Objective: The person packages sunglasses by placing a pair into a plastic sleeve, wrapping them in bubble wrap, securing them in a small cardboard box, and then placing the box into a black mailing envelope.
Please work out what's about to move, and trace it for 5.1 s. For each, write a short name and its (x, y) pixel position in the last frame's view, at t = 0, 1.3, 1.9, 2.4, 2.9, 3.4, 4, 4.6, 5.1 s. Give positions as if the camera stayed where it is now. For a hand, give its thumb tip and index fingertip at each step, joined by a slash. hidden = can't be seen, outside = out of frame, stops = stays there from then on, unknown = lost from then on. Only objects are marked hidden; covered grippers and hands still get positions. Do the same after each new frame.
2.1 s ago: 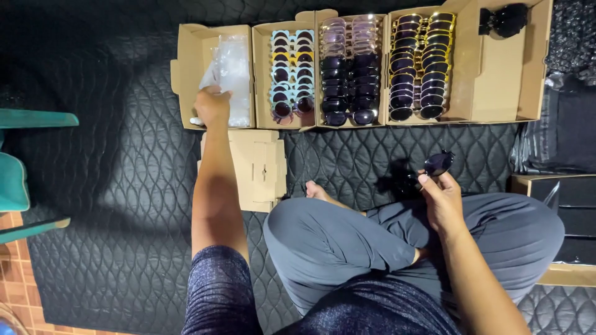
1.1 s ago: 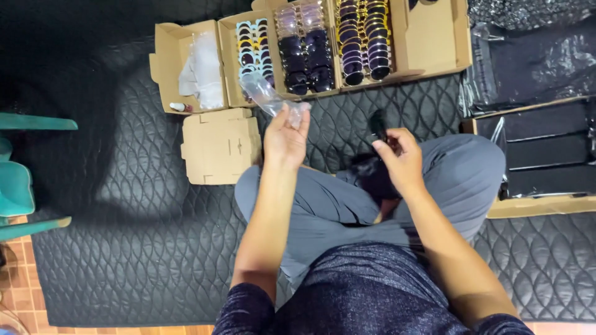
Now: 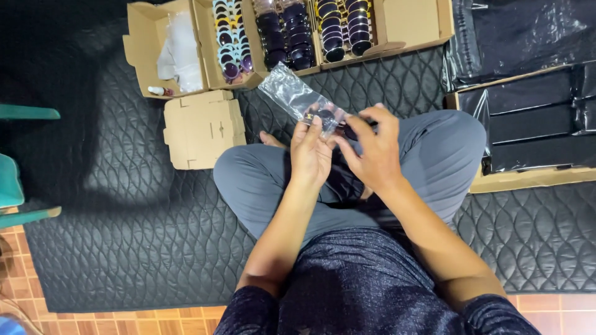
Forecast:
dark sunglasses with gold trim: (335, 121) (334, 128) (362, 156) (367, 169) (368, 172) stops
clear plastic sleeve: (300, 99) (337, 128) (367, 151) (369, 166) (369, 169) (367, 171) (365, 169) (367, 171) (369, 173)
left hand: (318, 115)/(317, 108) (343, 136)/(343, 113) (340, 150)/(336, 132) (366, 142)/(366, 139) (370, 146)/(368, 143) (368, 151)/(367, 146) (367, 154)/(364, 153) (364, 156)/(362, 155) (354, 157)/(360, 152)
right hand: (338, 135)/(350, 118) (372, 133)/(374, 130) (386, 146)/(401, 126) (386, 147)/(389, 141) (382, 145)/(382, 143) (375, 148)/(377, 151) (373, 153)/(375, 157) (375, 154)/(379, 158) (378, 154)/(381, 158)

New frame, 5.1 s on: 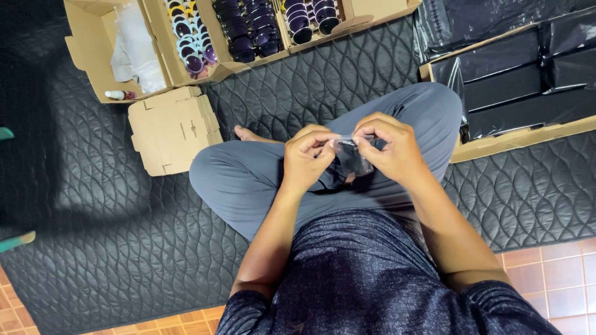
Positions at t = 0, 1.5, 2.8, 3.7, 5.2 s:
dark sunglasses with gold trim: (347, 160) (350, 158) (317, 135) (313, 131) (397, 151)
clear plastic sleeve: (348, 157) (351, 155) (314, 133) (312, 130) (397, 151)
black bubble wrap sheet: hidden outside outside outside (415, 127)
left hand: (332, 142)/(337, 137) (345, 138)/(346, 140) (290, 124)/(292, 126) (277, 119)/(279, 119) (354, 142)/(353, 142)
right hand: (356, 136)/(359, 140) (354, 136)/(358, 138) outside outside (419, 168)/(442, 151)

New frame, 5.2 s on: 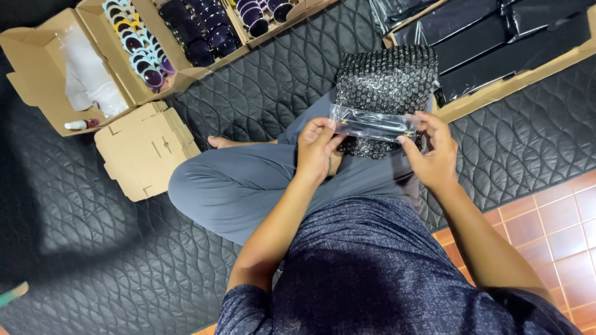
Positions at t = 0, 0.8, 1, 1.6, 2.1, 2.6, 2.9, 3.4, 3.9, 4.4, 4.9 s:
left hand: (330, 123)/(329, 124) (343, 139)/(340, 136) (345, 139)/(340, 136) (345, 147)/(348, 137) (347, 146)/(350, 137) (355, 144)/(358, 138) (356, 140)/(358, 135) (348, 133)/(361, 139) (345, 135)/(364, 133) (350, 134)/(361, 126) (350, 135)/(352, 128)
right hand: (399, 136)/(417, 115) (410, 136)/(420, 128) (410, 140)/(408, 138) (419, 141)/(411, 140) (413, 139)/(416, 140) (419, 136)/(419, 135) (419, 132)/(419, 132) (421, 126)/(414, 133) (403, 138)/(408, 131) (410, 132)/(411, 129) (413, 134)/(413, 132)

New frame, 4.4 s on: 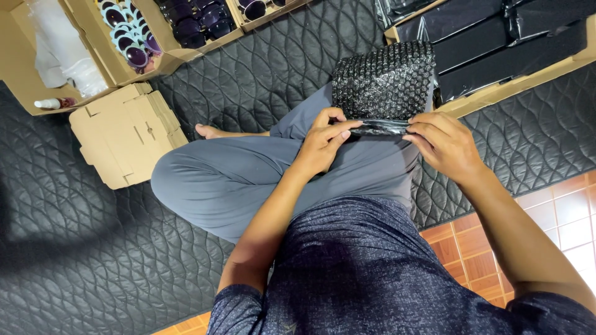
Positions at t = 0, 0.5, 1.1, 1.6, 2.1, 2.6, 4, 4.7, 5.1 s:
black bubble wrap sheet: (384, 90) (382, 95) (384, 100) (385, 101) (387, 101) (388, 102) (385, 102) (384, 108) (384, 108)
left hand: (347, 131)/(358, 123) (346, 132)/(348, 125) (354, 148)/(349, 124) (353, 150)/(349, 133) (354, 148)/(354, 129) (354, 145)/(353, 123) (342, 128)/(338, 136) (346, 124)/(341, 114) (345, 125)/(341, 120)
right hand: (408, 133)/(409, 130) (411, 136)/(411, 133) (415, 139)/(403, 133) (397, 154)/(404, 143) (402, 152)/(398, 135) (403, 151)/(405, 138) (419, 135)/(423, 124) (416, 132)/(432, 119) (415, 133)/(418, 131)

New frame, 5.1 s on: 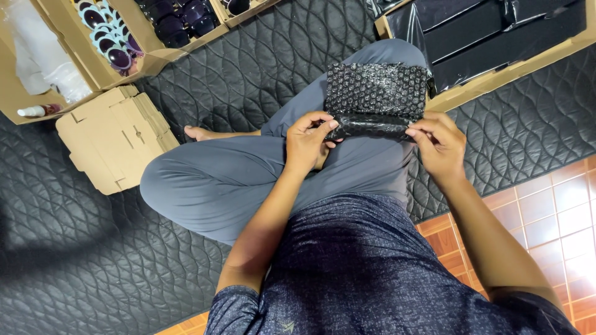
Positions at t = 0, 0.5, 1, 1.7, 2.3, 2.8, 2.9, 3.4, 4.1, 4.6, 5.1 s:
black bubble wrap sheet: (375, 104) (374, 111) (376, 112) (371, 119) (368, 127) (337, 115) (323, 106) (257, 50) (244, 39) (242, 37) (234, 43)
left hand: (336, 122)/(332, 118) (337, 147)/(331, 121) (333, 132)/(330, 123) (334, 120)/(320, 107) (330, 126)/(327, 114) (295, 117)/(295, 109) (274, 108)/(281, 104) (223, 59)/(224, 66) (215, 50)/(211, 59) (204, 54)/(203, 60) (95, 133)/(50, 122)
right hand: (407, 129)/(411, 127) (406, 141)/(410, 130) (409, 138)/(414, 125) (409, 125)/(424, 100) (405, 126)/(410, 110) (365, 123)/(370, 105) (354, 110)/(357, 94) (279, 39)/(289, 28) (262, 25)/(270, 17) (264, 22)/(273, 9) (286, 36)/(285, 34)

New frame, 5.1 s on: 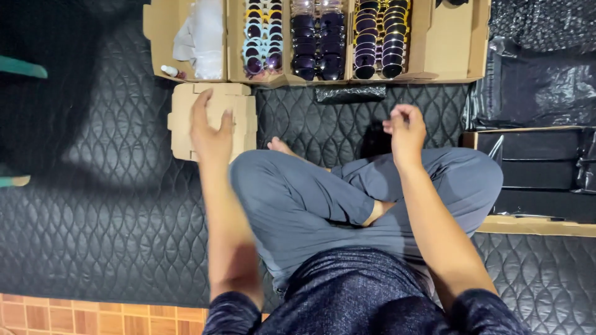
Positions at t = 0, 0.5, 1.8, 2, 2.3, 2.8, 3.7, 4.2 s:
small foldable cardboard box: (210, 121) (211, 123) (379, 155) (392, 174) (402, 186) (398, 184) (391, 184) (381, 188)
left hand: (228, 112)/(208, 91) (224, 166)/(224, 146) (328, 151)/(321, 137) (359, 177)/(355, 161) (362, 189)/(362, 164) (358, 192)/(355, 160) (346, 161)/(347, 141) (334, 155)/(353, 151)
right hand: (396, 112)/(395, 110) (381, 174)/(380, 171) (438, 187)/(464, 167) (450, 203)/(481, 193) (346, 213)/(363, 173) (349, 205)/(356, 171) (430, 181)/(460, 155) (419, 164)/(409, 162)

